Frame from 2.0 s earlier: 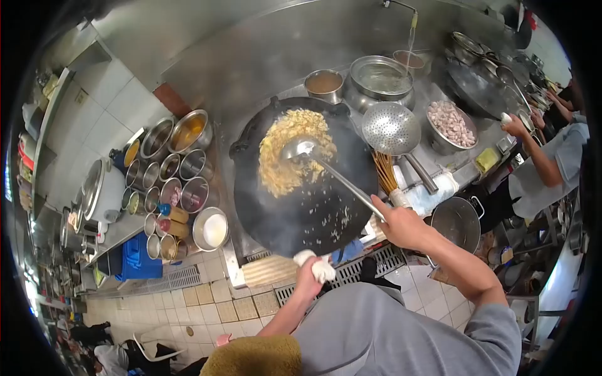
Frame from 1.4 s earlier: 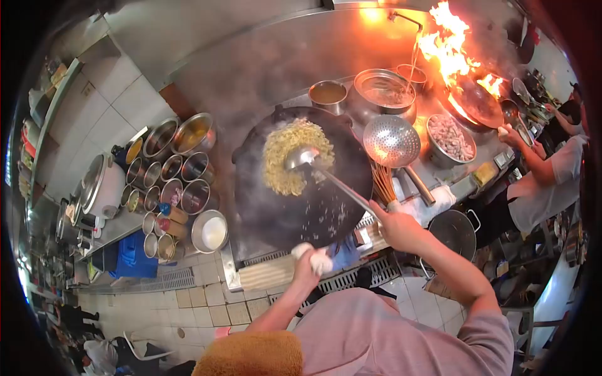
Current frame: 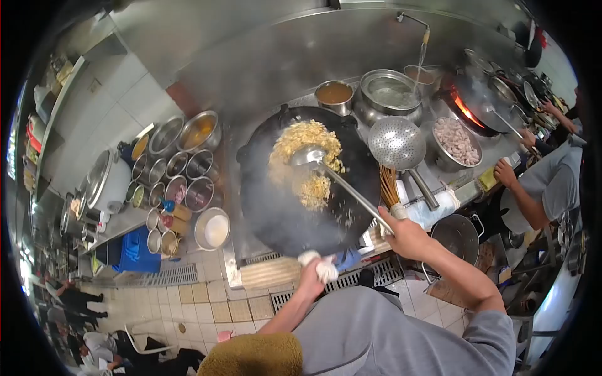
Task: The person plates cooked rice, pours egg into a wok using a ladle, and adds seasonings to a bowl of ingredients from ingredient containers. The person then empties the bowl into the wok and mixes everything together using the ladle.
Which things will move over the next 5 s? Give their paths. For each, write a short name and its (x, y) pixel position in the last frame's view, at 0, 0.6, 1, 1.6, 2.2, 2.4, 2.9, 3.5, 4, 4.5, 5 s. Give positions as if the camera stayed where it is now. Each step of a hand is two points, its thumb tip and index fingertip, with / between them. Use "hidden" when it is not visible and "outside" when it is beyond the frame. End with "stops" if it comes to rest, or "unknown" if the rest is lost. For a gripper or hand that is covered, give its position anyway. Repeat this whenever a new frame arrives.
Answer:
black wok: (309, 182) (309, 176) (304, 177) (310, 191) (309, 192) (308, 193) (303, 209) outside outside outside outside
long metal ladle with wooden handle: (345, 185) (346, 189) (374, 183) (345, 226) (337, 237) (334, 241) (303, 271) outside outside outside outside
white cloth: (321, 268) (317, 252) (303, 260) (295, 269) (289, 273) (280, 272) (250, 262) (275, 364) outside outside outside
left hand: (320, 257)/(321, 250) (316, 242)/(318, 237) (304, 252)/(298, 241) (297, 260)/(298, 259) (291, 259)/(295, 257) (281, 255)/(285, 256) (257, 256)/(259, 255) (285, 367)/(288, 366) outside outside outside
right hand: (391, 236)/(384, 211) (390, 228)/(380, 202) (384, 237)/(386, 213) (373, 256)/(367, 263) (372, 270)/(374, 261) (370, 264)/(360, 278) (300, 305)/(296, 292) outside outside outside outside

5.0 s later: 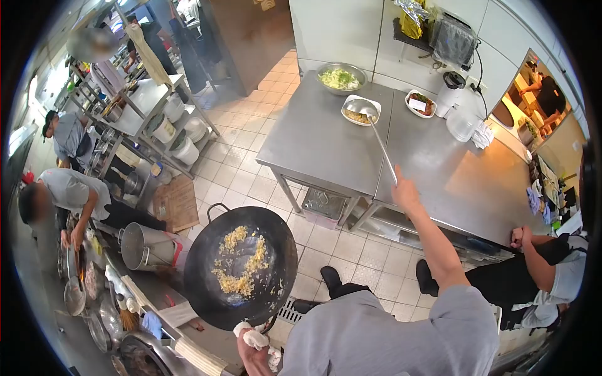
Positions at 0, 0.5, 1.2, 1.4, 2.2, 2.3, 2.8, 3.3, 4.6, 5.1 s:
black wok: (241, 267) (246, 263) (229, 252) (235, 266) (249, 265) (248, 264) (251, 265) (242, 266) (254, 290) (223, 295)
long metal ladle with wooden handle: (384, 150) (340, 175) (275, 254) (271, 249) (273, 275) (282, 270) (276, 270) (284, 251) (293, 262) (383, 150)
white cloth: (252, 337) (256, 327) (236, 298) (260, 326) (259, 319) (259, 318) (254, 319) (266, 327) (253, 336) (234, 338)
left hand: (249, 328)/(249, 324) (253, 319)/(253, 318) (231, 294)/(232, 297) (257, 320)/(257, 314) (255, 311)/(258, 307) (254, 311)/(257, 308) (248, 309)/(250, 309) (261, 320)/(259, 315) (251, 327)/(253, 325) (226, 329)/(231, 326)
right hand: (396, 187)/(398, 164) (362, 239)/(364, 206) (313, 299)/(304, 274) (296, 282)/(290, 260) (305, 302)/(295, 282) (306, 301)/(299, 280) (325, 321)/(318, 293) (314, 296)/(309, 271) (321, 294)/(310, 281) (381, 174)/(382, 164)

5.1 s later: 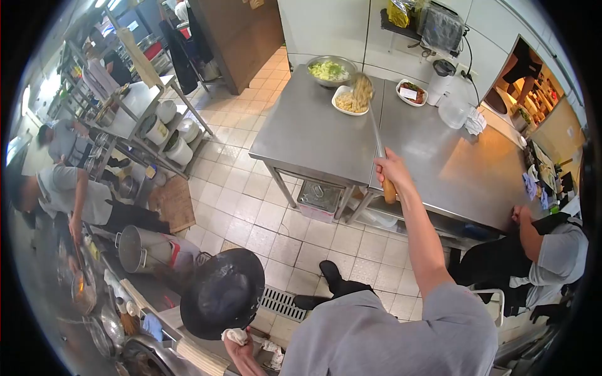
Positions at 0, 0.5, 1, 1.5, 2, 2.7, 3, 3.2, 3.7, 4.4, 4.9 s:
black wok: (222, 293) (216, 290) (181, 313) (163, 364) (155, 371) (153, 375) stops
long metal ladle with wooden handle: (375, 135) (372, 136) (366, 126) (234, 202) (123, 300) (114, 361) outside outside outside outside (125, 358)
white cloth: (235, 336) (227, 337) (206, 370) outside (175, 375) (160, 361) (157, 361) (182, 371) (198, 362) (205, 364) (205, 364)
left hand: (226, 327)/(231, 323) (220, 326)/(228, 322) (193, 357)/(197, 353) outside (167, 375)/(167, 375) (156, 364)/(155, 363) (150, 366)/(152, 364) (176, 368)/outside (202, 360)/(197, 370) (202, 370)/outside (290, 312)/(304, 321)
right hand: (375, 160)/(375, 150) (375, 171)/(382, 153) (367, 160)/(369, 144) (264, 221)/(253, 216) (141, 297)/(141, 297) (121, 339)/(122, 344) outside outside outside (138, 374)/(139, 372) (132, 341)/(130, 345)

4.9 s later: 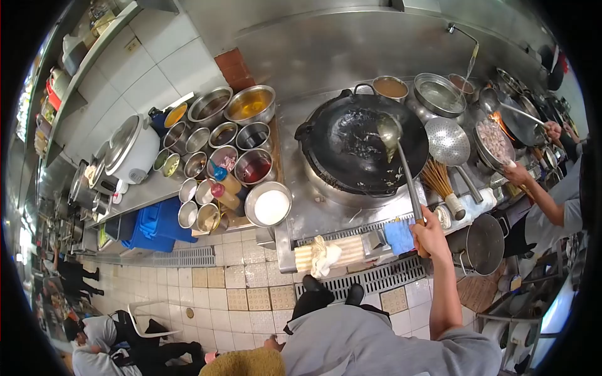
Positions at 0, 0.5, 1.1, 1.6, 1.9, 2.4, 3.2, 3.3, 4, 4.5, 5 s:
long metal ladle with wooden handle: (405, 171) (271, 117) (158, 123) (156, 125) (156, 123) (161, 117) (401, 172) (410, 173) (411, 180) (419, 183) (420, 179)
left hand: (288, 344)/(274, 337) (261, 326)/(253, 323) (230, 303)/(229, 304) (222, 287)/(222, 289) (221, 283)/(222, 285) (234, 297)/(234, 297) (282, 336)/(281, 334) (286, 338)/(285, 336) (369, 289)/(365, 289) (427, 259)/(426, 250) (423, 252)/(423, 243)
right hand: (413, 226)/(414, 204) (279, 157)/(292, 138) (163, 131)/(164, 129) (158, 126)/(160, 125) (159, 122)/(161, 125) (169, 116)/(165, 121) (405, 191)/(412, 196) (417, 197)/(423, 200) (426, 220)/(418, 201) (441, 225)/(433, 208) (442, 218)/(432, 201)

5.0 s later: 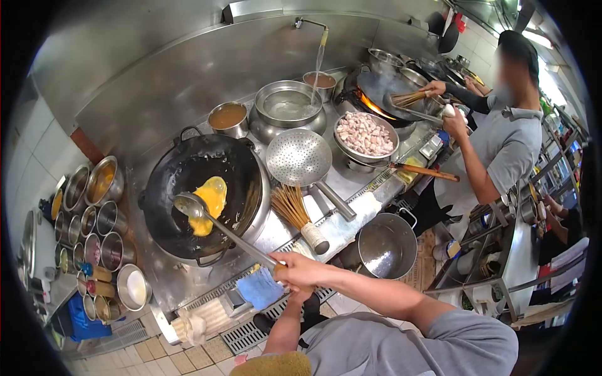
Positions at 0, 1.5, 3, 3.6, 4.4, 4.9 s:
long metal ladle with wooden handle: (235, 238) (245, 228) (238, 222) (246, 220) hidden hidden
left hand: (313, 280)/(311, 270) (315, 286)/(310, 275) (313, 290)/(306, 274) (281, 366)/(272, 363) unknown
right hand: (275, 277)/(266, 254) (273, 279)/(267, 252) (264, 262)/(257, 241) (279, 254)/(265, 227) (322, 374)/(310, 365) outside/(292, 363)

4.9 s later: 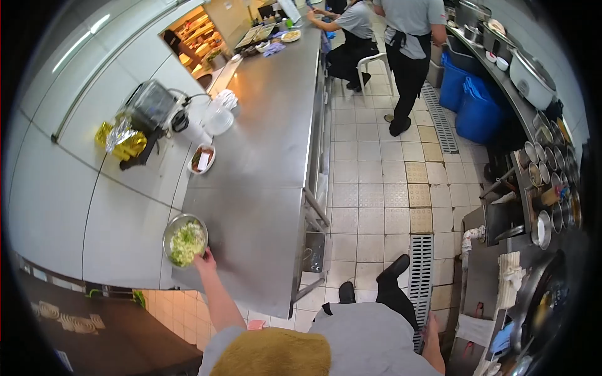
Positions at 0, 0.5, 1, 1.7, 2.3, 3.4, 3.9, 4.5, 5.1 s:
steel bowl of rice and chopped greens: (185, 241) (245, 215) (366, 133) (503, 90) (537, 108) (534, 99) (541, 98) (540, 95) (534, 87)
small metal seasoning spoon: hidden hidden (533, 179) (541, 174) (535, 180) (534, 158) (547, 148) (541, 155) (545, 161)
left hand: (198, 251)/(199, 246) (245, 244)/(246, 237) (329, 176)/(331, 173) (456, 118)/(457, 119) (490, 123)/(491, 125) (492, 117)/(491, 122) (502, 119)/(502, 123) stops
right hand: (429, 312)/(432, 316) (431, 276)/(426, 284) (488, 232)/(483, 235) (541, 180)/(541, 182) (539, 197)/(538, 195) (539, 169)/(537, 168) (550, 158)/(548, 158) (545, 163)/(543, 163) (551, 174)/(550, 173)

